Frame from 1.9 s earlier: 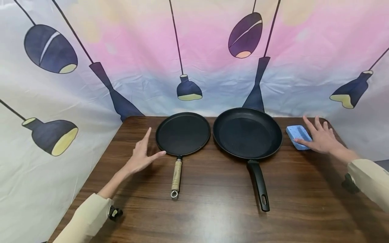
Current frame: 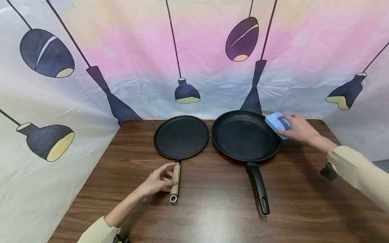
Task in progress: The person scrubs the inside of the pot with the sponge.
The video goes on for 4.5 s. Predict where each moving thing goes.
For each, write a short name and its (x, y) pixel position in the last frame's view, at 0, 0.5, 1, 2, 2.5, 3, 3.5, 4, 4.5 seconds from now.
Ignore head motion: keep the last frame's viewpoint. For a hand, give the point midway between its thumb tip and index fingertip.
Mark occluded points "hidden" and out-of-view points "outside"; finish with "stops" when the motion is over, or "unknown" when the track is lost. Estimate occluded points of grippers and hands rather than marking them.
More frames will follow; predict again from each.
blue sponge: (279, 126) (242, 126) (202, 137) (192, 139) (185, 144) (169, 146) (168, 146) (181, 149) (184, 149)
right hand: (274, 124) (237, 126) (195, 136) (185, 142) (179, 147) (162, 150) (162, 150) (177, 153) (180, 152)

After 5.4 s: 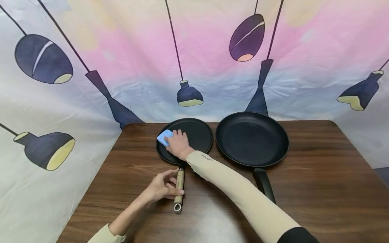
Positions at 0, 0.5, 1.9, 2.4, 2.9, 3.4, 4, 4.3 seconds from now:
blue sponge: (168, 140) (181, 127) (178, 128) (194, 126) (200, 133) (196, 143) (173, 151) (169, 139)
right hand: (160, 142) (172, 129) (171, 129) (187, 128) (192, 135) (189, 147) (167, 155) (164, 142)

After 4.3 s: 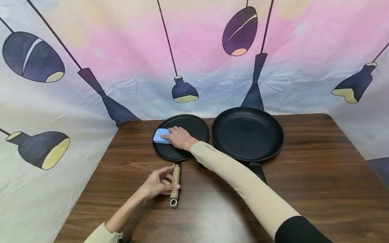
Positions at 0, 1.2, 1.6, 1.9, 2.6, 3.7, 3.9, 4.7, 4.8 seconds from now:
blue sponge: (165, 136) (194, 136) (185, 145) (169, 150) (169, 128) (173, 148) stops
right hand: (160, 139) (187, 139) (179, 148) (163, 153) (162, 129) (168, 152) stops

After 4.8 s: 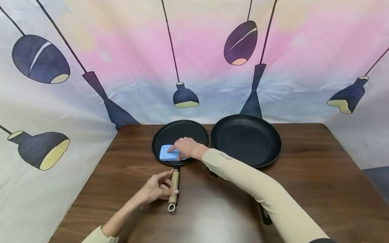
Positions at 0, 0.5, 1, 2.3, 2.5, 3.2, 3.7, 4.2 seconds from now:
blue sponge: (171, 153) (172, 152) (172, 152) (179, 133) (180, 136) (181, 153) (180, 142) (186, 127)
right hand: (167, 157) (167, 156) (167, 156) (175, 134) (175, 139) (177, 156) (176, 145) (182, 126)

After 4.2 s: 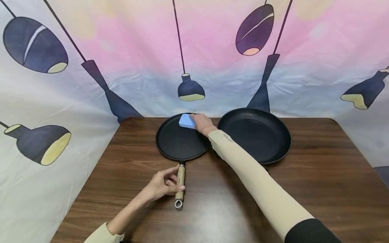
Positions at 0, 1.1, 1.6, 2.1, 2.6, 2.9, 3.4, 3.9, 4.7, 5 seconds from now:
blue sponge: (190, 122) (190, 146) (191, 139) (195, 126) (197, 137) (193, 142) (176, 149) (201, 130) (237, 117) (247, 116)
left hand: (176, 177) (177, 177) (176, 176) (177, 176) (177, 177) (176, 176) (176, 176) (179, 165) (253, 183) (266, 187)
right hand: (187, 121) (187, 149) (187, 140) (191, 128) (194, 139) (189, 146) (172, 153) (195, 131) (231, 118) (242, 117)

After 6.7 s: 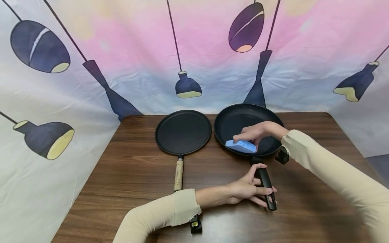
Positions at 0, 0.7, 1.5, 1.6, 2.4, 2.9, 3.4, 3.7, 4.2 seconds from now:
blue sponge: (241, 146) (228, 126) (240, 115) (244, 113) (258, 117) (259, 124) (260, 138) (247, 145) (232, 131)
right hand: (230, 144) (220, 127) (235, 116) (239, 113) (254, 119) (254, 124) (253, 140) (241, 147) (226, 133)

